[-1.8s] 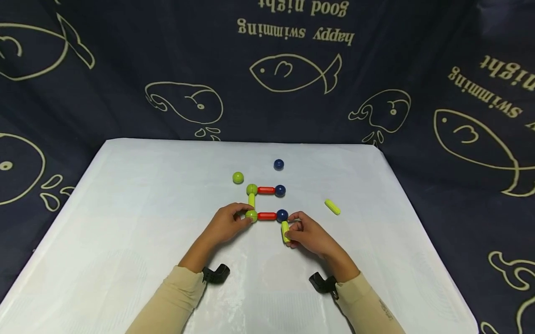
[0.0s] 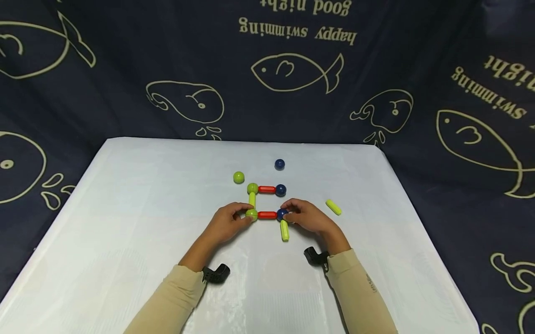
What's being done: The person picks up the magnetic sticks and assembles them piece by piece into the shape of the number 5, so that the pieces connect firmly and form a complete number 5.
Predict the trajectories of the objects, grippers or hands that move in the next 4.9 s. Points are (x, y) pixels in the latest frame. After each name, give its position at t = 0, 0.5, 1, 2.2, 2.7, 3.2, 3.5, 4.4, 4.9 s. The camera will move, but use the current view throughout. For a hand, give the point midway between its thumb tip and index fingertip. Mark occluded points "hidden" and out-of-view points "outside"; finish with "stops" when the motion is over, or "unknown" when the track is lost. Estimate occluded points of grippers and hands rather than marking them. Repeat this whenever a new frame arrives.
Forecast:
lime green magnetic ball: (239, 177) (239, 177) (240, 177) (248, 203) (274, 236) (284, 249) stops
left hand: (253, 215) (252, 215) (242, 185) (250, 202) (274, 236) (284, 248) (284, 246) (253, 213) (252, 216)

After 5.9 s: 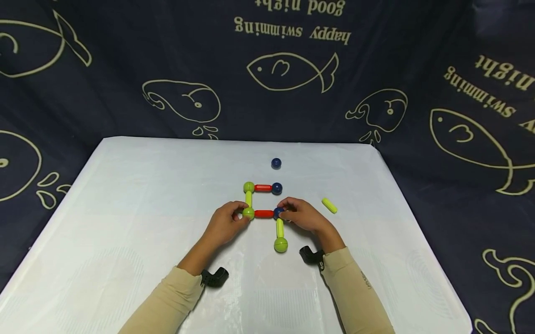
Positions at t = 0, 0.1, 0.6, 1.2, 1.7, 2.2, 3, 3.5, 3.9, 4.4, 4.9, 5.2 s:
lime green magnetic stick: (329, 205) (329, 205) (329, 205) (329, 205) (313, 208) (291, 213) (265, 241) (265, 242) stops
right hand: (280, 213) (279, 213) (298, 202) (332, 203) (315, 209) (294, 216) (268, 242) (268, 244) (268, 244) (269, 244) (269, 242) (278, 233)

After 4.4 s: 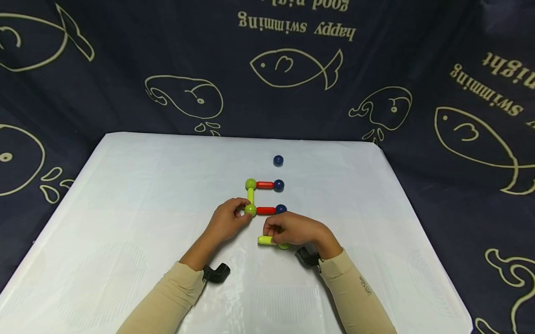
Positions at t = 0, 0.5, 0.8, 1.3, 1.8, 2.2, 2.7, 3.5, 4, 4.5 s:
dark blue magnetic ball: (278, 161) (278, 161) (278, 161) (278, 161) (278, 161) (278, 161) (279, 161) (278, 162) (266, 175) (248, 212)
left hand: (250, 211) (250, 211) (251, 211) (251, 211) (251, 212) (251, 201) (278, 163) (280, 164) (269, 175) (250, 213)
right hand: (270, 241) (271, 239) (280, 231) (284, 246) stops

